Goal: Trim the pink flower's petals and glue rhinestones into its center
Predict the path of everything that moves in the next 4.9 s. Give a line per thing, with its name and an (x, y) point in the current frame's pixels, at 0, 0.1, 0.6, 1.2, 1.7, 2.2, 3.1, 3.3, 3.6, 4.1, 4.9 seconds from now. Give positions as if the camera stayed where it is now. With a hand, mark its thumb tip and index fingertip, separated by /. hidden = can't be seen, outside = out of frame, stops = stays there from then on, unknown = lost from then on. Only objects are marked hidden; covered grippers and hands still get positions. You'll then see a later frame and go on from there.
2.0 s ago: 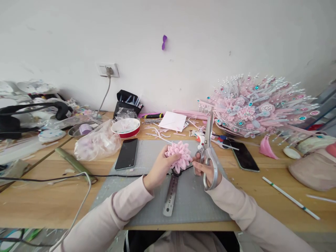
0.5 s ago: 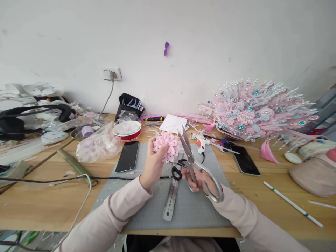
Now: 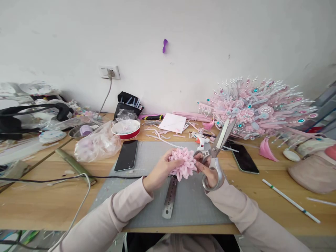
pink fabric flower: (183, 162) (183, 163) (184, 165) (185, 170) (179, 162) (176, 159) (172, 158) (172, 158) (172, 159) (171, 159) (170, 155)
large silver scissors: (214, 155) (213, 157) (214, 161) (214, 157) (201, 158) (192, 163) (192, 161) (193, 160) stops
left hand: (185, 161)/(183, 153) (185, 161)/(184, 154) (186, 162)/(185, 156) (189, 168)/(186, 161) (181, 155)/(177, 157) (177, 150)/(177, 151) (173, 148)/(172, 150) (175, 147)/(173, 150) (174, 147)/(173, 151) (174, 147)/(174, 152) (172, 145)/(173, 150)
right hand: (196, 162)/(194, 160) (194, 164)/(193, 160) (193, 165)/(195, 167) (195, 163)/(195, 164) (193, 168)/(190, 167) (189, 175)/(188, 169) (192, 176)/(194, 171) (194, 175)/(199, 171) (197, 175)/(202, 170) (198, 175)/(202, 170) (194, 173)/(201, 171)

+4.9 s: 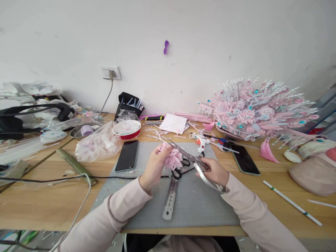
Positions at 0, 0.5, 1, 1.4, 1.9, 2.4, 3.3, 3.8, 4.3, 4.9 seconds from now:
pink fabric flower: (171, 156) (171, 156) (171, 156) (168, 152) (166, 150) (166, 150) (166, 149) (170, 155) stops
large silver scissors: (195, 161) (193, 163) (193, 164) (195, 163) (196, 161) (195, 162) (192, 168) (190, 166) stops
left hand: (173, 146)/(174, 150) (175, 146)/(177, 153) (172, 145)/(173, 151) (169, 142)/(169, 146) (168, 141)/(168, 143) (167, 140)/(169, 144) (167, 139)/(168, 144) (172, 144)/(171, 149) (173, 145)/(173, 150) (172, 144)/(176, 151)
right hand: (195, 174)/(201, 172) (192, 176)/(193, 173) (192, 177)/(189, 174) (193, 176)/(193, 173) (196, 173)/(197, 172) (195, 175)/(199, 176) (197, 180)/(191, 182) (189, 181)/(188, 178) (189, 179)/(196, 180) (185, 176)/(197, 180)

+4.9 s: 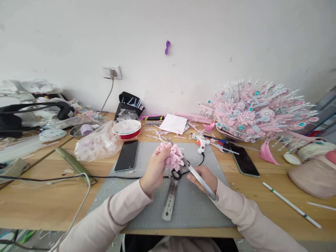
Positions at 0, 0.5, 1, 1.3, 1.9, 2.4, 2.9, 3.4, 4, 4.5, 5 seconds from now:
pink fabric flower: (172, 157) (172, 156) (172, 158) (174, 160) (173, 159) (175, 155) (167, 144) (166, 143) (167, 146) stops
large silver scissors: (190, 167) (192, 166) (191, 167) (191, 167) (191, 166) (197, 161) (197, 159) (195, 163) stops
left hand: (173, 144)/(176, 151) (173, 144)/(174, 148) (174, 145)/(174, 150) (175, 147)/(175, 151) (176, 146)/(177, 152) (174, 149)/(173, 148) (169, 142)/(169, 136) (168, 142)/(165, 135) (170, 144)/(167, 138) stops
right hand: (186, 177)/(197, 181) (207, 181)/(186, 178) (204, 184)/(186, 178) (199, 183)/(188, 180) (197, 180)/(188, 181) (206, 171)/(189, 173) (207, 167)/(188, 171) (204, 176)/(185, 173) (203, 176)/(184, 173) (201, 177)/(184, 173) (201, 179)/(189, 175)

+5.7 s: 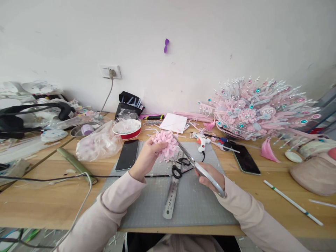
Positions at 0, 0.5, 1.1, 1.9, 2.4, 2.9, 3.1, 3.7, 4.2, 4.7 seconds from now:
pink fabric flower: (165, 144) (164, 143) (171, 149) (179, 156) (182, 159) (180, 157) (178, 155) (176, 154) (178, 155) (175, 151)
left hand: (169, 143)/(168, 138) (167, 141)/(166, 136) (174, 147)/(172, 140) (182, 154)/(178, 149) (184, 155)/(182, 150) (182, 153)/(180, 149) (181, 152)/(180, 147) (181, 152)/(176, 146) (182, 153)/(178, 148) (179, 150)/(174, 145)
right hand: (200, 180)/(201, 178) (203, 178)/(196, 176) (206, 175)/(187, 167) (205, 178)/(187, 168) (199, 179)/(187, 172) (200, 178)/(190, 175) (203, 176)/(191, 176) (203, 179)/(187, 169) (199, 178)/(189, 166) (205, 174)/(189, 170)

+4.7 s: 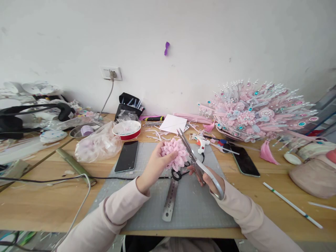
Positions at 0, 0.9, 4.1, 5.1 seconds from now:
pink fabric flower: (174, 153) (176, 155) (170, 149) (169, 148)
left hand: (179, 151)/(173, 147) (180, 154)/(176, 148) (172, 147)/(170, 141) (170, 144)/(169, 141)

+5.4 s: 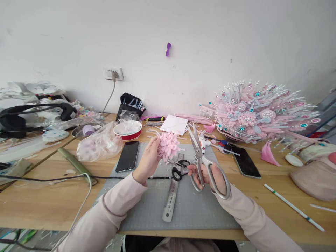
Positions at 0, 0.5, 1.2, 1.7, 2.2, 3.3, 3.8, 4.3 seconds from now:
large silver scissors: (201, 158) (192, 160) (191, 161) (191, 161) (192, 161) (194, 162) stops
left hand: (162, 138)/(165, 139) (172, 147)/(169, 140) (174, 148)/(170, 141) (173, 148)/(169, 141) (174, 149)/(171, 142) stops
right hand: (212, 163)/(188, 168) (202, 179)/(189, 169) (188, 179)/(190, 166) (189, 178)/(189, 166) (190, 177)/(190, 167) (191, 177)/(190, 168) (191, 177)/(190, 170) (193, 176)/(186, 170)

